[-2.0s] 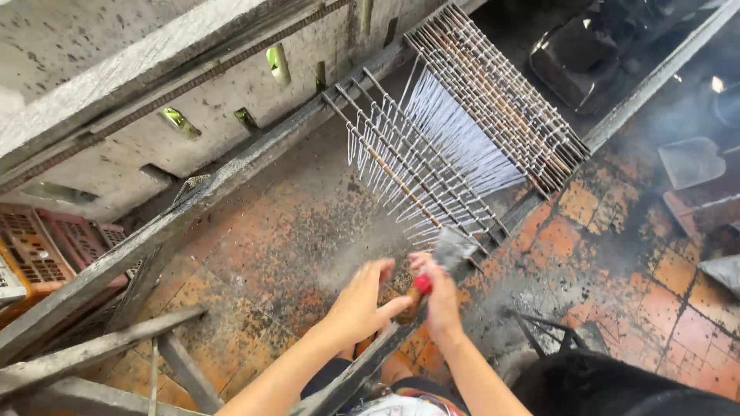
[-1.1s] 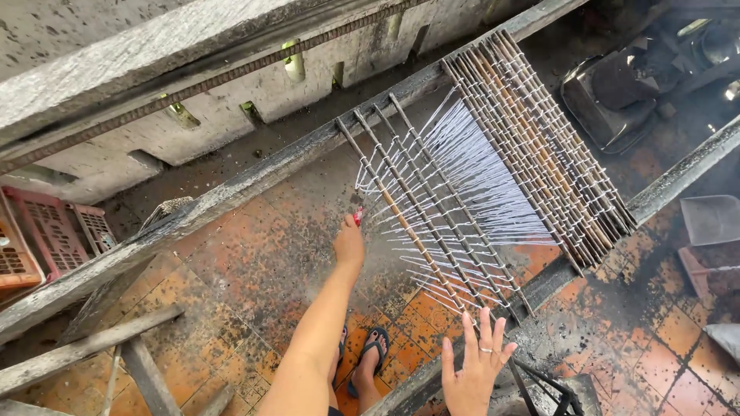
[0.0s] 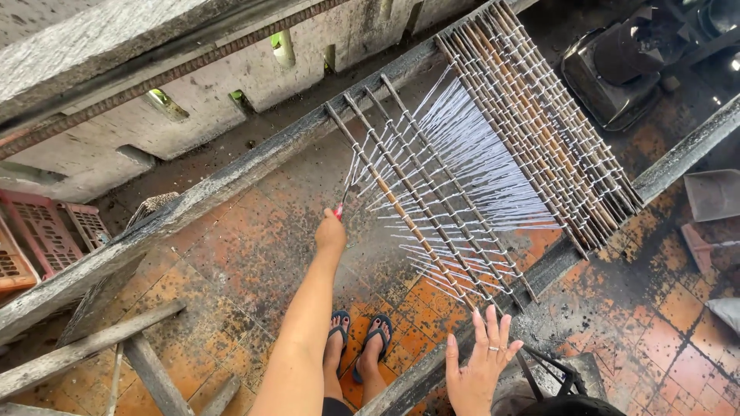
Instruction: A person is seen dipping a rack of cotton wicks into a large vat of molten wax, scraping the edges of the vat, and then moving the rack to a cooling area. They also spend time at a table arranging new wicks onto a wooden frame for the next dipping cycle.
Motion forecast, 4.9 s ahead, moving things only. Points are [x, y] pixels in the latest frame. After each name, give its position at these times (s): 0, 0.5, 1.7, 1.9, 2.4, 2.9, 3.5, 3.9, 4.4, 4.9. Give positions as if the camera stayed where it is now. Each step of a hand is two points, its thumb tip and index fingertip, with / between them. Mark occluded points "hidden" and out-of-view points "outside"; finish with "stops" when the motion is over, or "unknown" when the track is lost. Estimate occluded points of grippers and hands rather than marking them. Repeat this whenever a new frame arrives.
metal scraper with red and wood handle: [341, 206] [370, 274] [373, 289] [381, 280] [376, 268] [335, 300] outside outside outside outside
left hand: [336, 227]/[332, 220] [370, 285]/[362, 274] [376, 300]/[368, 288] [383, 291]/[376, 277] [375, 282]/[366, 275] [336, 316]/[326, 312] outside outside outside outside
right hand: [451, 337]/[475, 312] [440, 339]/[473, 310] [440, 286]/[439, 262] [445, 286]/[438, 262] [450, 291]/[438, 262] [480, 388]/[490, 358] outside outside outside outside

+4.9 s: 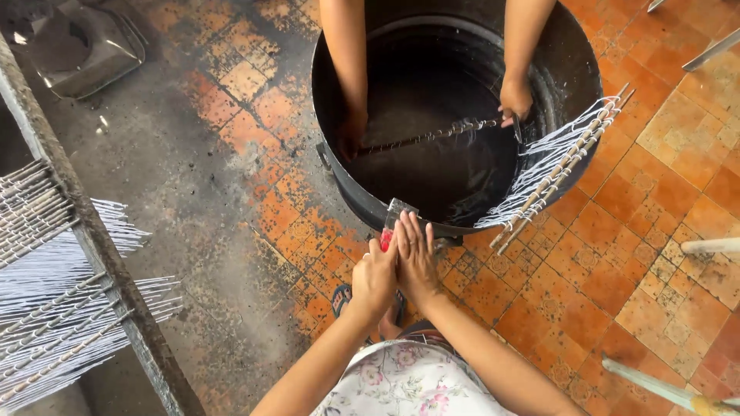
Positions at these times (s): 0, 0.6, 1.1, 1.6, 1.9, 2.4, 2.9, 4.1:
metal scraper with red and wood handle: [390, 232] [395, 223] [386, 244] [342, 264] [332, 265] [335, 248] [547, 199] [600, 178]
wooden rod with white cotton wicks: [558, 166] [558, 166] [558, 166] [558, 166] [558, 166] [558, 166] [558, 166] [544, 177]
left hand: [386, 262]/[396, 235] [393, 229]/[402, 227] [385, 253]/[392, 248] [341, 271]/[348, 270] [331, 272]/[339, 272] [336, 258]/[344, 257] [523, 216]/[522, 184] [563, 181]/[551, 177]
right hand: [401, 259]/[398, 224] [415, 252]/[397, 212] [400, 282]/[389, 234] [383, 212]/[379, 203] [413, 219]/[410, 213] [461, 184]/[456, 169] [528, 204]/[501, 189] [567, 171]/[579, 182]

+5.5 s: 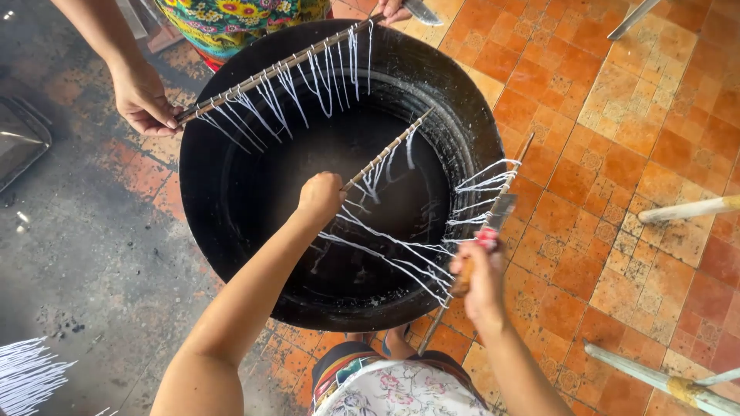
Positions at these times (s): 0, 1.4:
metal scraper with red and wood handle: [488, 236] [371, 267]
wooden rod with white cotton wicks: [349, 185] [375, 181]
left hand: [344, 196]/[338, 192] [364, 188]/[360, 188]
right hand: [459, 238]/[465, 243] [362, 267]/[364, 270]

